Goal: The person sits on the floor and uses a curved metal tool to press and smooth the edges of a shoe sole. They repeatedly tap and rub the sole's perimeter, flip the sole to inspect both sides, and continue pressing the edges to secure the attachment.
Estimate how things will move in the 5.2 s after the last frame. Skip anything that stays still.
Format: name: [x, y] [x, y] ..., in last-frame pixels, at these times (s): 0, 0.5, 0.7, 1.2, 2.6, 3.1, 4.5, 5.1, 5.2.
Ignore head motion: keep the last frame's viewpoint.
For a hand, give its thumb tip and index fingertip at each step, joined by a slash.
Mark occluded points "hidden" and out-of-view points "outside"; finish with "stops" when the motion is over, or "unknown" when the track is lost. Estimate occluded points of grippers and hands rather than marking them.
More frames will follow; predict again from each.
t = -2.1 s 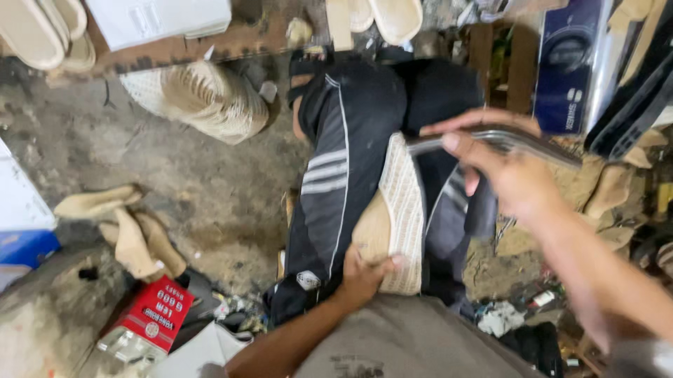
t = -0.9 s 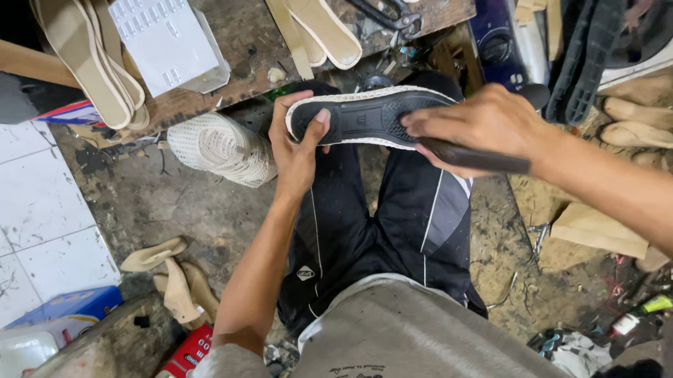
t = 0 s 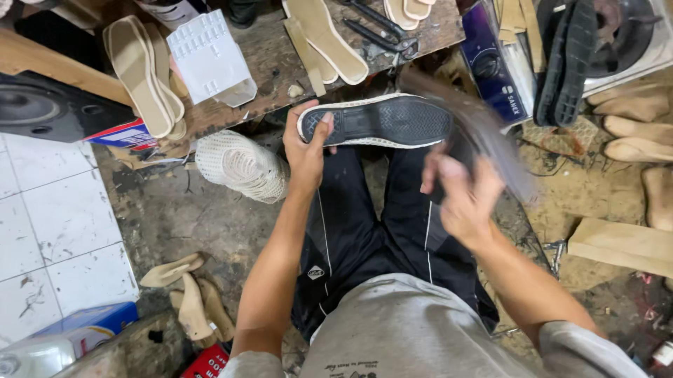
curved metal hammer with black handle: [471, 142] [445, 183] [423, 154] [418, 147] [482, 131] [389, 145] [391, 146] [400, 153] [399, 154]
left hand: [328, 118]/[317, 104] [324, 118]/[313, 105] [323, 119]/[313, 106] [319, 120]/[308, 105] [282, 101]/[310, 105] [291, 106]/[316, 103] [275, 116]/[309, 108] [317, 115]/[314, 112] [320, 121]/[314, 110]
right hand: [444, 158]/[437, 150] [392, 172]/[392, 172] [402, 169]/[398, 162] [414, 172]/[414, 160] [471, 155]/[467, 167] [374, 166]/[376, 169] [373, 167]/[383, 169] [384, 173]/[388, 173] [387, 173]/[388, 169]

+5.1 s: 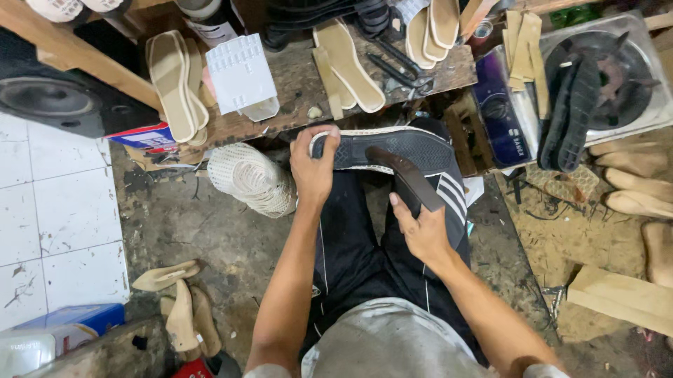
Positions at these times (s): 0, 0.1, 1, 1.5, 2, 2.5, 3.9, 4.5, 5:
cream woven shoe with black sole on a wooden last: [383, 150] [381, 152] [376, 147] [378, 147] [373, 146] [381, 148] [385, 157] [392, 159] [376, 170]
curved metal hammer with black handle: [408, 181] [409, 181] [530, 145] [531, 215] [471, 159] [498, 174] [422, 251] [441, 311] [441, 311]
left hand: [332, 137]/[329, 134] [335, 142]/[330, 132] [327, 138]/[319, 132] [329, 140]/[321, 132] [326, 138]/[319, 131] [324, 128]/[327, 126] [299, 139]/[325, 132] [387, 198]/[355, 122] [403, 185]/[352, 119]
right hand: [391, 198]/[394, 199] [394, 198]/[395, 195] [477, 182]/[473, 180] [482, 236]/[481, 210] [444, 191]/[444, 191] [488, 192]/[474, 204] [432, 258]/[428, 242] [408, 188]/[425, 140] [390, 236]/[411, 153]

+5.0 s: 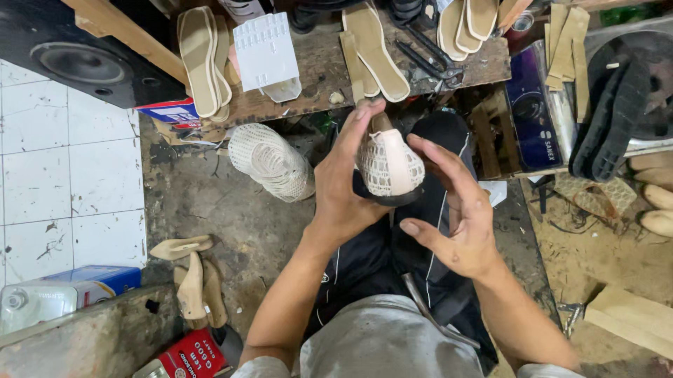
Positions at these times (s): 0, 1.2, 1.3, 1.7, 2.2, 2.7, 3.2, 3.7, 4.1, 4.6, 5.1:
cream woven shoe with black sole on a wooden last: [389, 160] [412, 154] [415, 155] [427, 174] [429, 181] [427, 188] [431, 188] [412, 160] [433, 167] [443, 168] [447, 193]
left hand: [416, 178]/[368, 103] [317, 168]/[300, 142] [317, 167]/[301, 141] [331, 162]/[313, 131] [361, 159]/[347, 126] [356, 154]/[351, 120] [370, 146]/[358, 115] [432, 155]/[384, 88] [458, 174]/[408, 89] [459, 173]/[435, 107] [434, 193]/[437, 149]
right hand: [396, 229]/[427, 145] [494, 181]/[485, 137] [500, 180]/[490, 136] [491, 205]/[474, 159] [485, 216]/[443, 180] [472, 249]/[438, 193] [482, 238]/[421, 198] [425, 252]/[434, 189] [433, 238]/[424, 201] [431, 231]/[457, 191] [482, 213]/[489, 192]

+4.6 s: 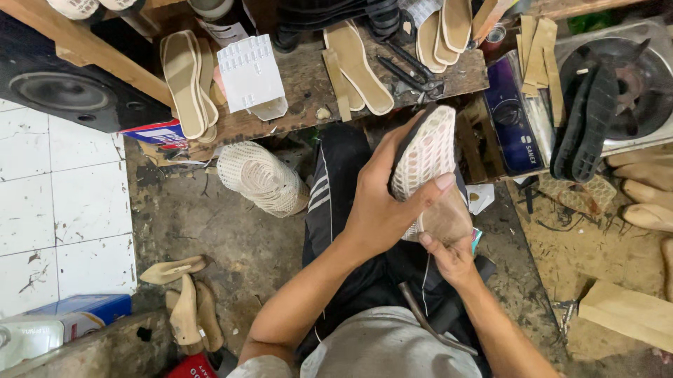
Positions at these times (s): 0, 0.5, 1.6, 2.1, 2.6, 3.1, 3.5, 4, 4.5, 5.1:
cream woven shoe with black sole on a wooden last: [431, 176] [437, 201] [443, 197] [431, 198] [422, 201] [416, 200] [415, 197] [394, 237] [403, 269] [402, 271]
curved metal hammer with black handle: [437, 319] [437, 319] [437, 319] [437, 319] [437, 319] [437, 319] [437, 319] [468, 320] [517, 321] [491, 291]
left hand: [447, 183]/[419, 120] [425, 204]/[425, 161] [358, 170]/[380, 151] [340, 164]/[364, 151] [317, 156]/[335, 154] [310, 152]/[329, 151] [338, 163]/[347, 145] [384, 216]/[386, 196] [414, 282]/[398, 231] [409, 282]/[394, 242]
right hand: [425, 238]/[447, 197] [472, 219]/[478, 198] [475, 215]/[481, 213] [463, 214]/[469, 213] [442, 222]/[447, 229] [436, 226]/[446, 238] [433, 233]/[439, 240] [476, 350]/[441, 322] [481, 332]/[495, 322] [465, 293]/[453, 288]

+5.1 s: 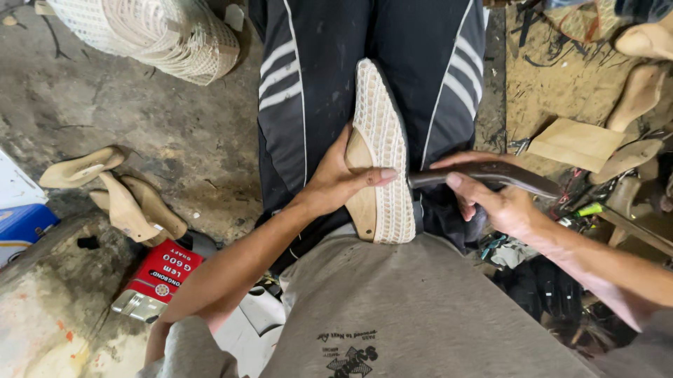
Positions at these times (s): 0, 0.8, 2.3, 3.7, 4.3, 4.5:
cream woven shoe with black sole on a wooden last: [380, 158] [379, 160] [380, 156] [383, 164] [372, 150] [358, 121]
curved metal hammer with black handle: [484, 181] [480, 194] [486, 185] [477, 95] [490, 120] [443, 191]
left hand: [392, 176]/[367, 116] [389, 176]/[368, 118] [388, 174]/[370, 121] [391, 175]/[374, 129] [385, 172]/[355, 93] [380, 173]/[329, 65]
right hand: [451, 180]/[436, 170] [449, 192]/[435, 181] [441, 177]/[436, 161] [414, 120]/[408, 102] [440, 114]/[434, 91] [431, 192]/[415, 157]

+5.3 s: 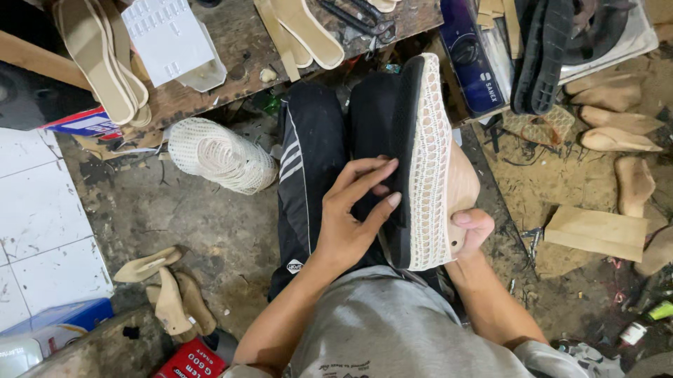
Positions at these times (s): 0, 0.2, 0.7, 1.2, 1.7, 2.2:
cream woven shoe with black sole on a wooden last: [431, 166] [429, 163] [426, 161] [422, 154] [420, 157] [413, 159]
curved metal hammer with black handle: [419, 257] [414, 259] [402, 265] stops
left hand: [395, 199]/[395, 162] [393, 195]/[391, 158] [400, 174]/[394, 149] [394, 156]/[388, 138] [393, 143]/[386, 129] [410, 126]/[398, 75]
right hand: [463, 220]/[422, 168] [463, 213]/[425, 167] [461, 214]/[422, 166] [454, 196]/[420, 156] [452, 186]/[416, 149] [418, 229]/[437, 146]

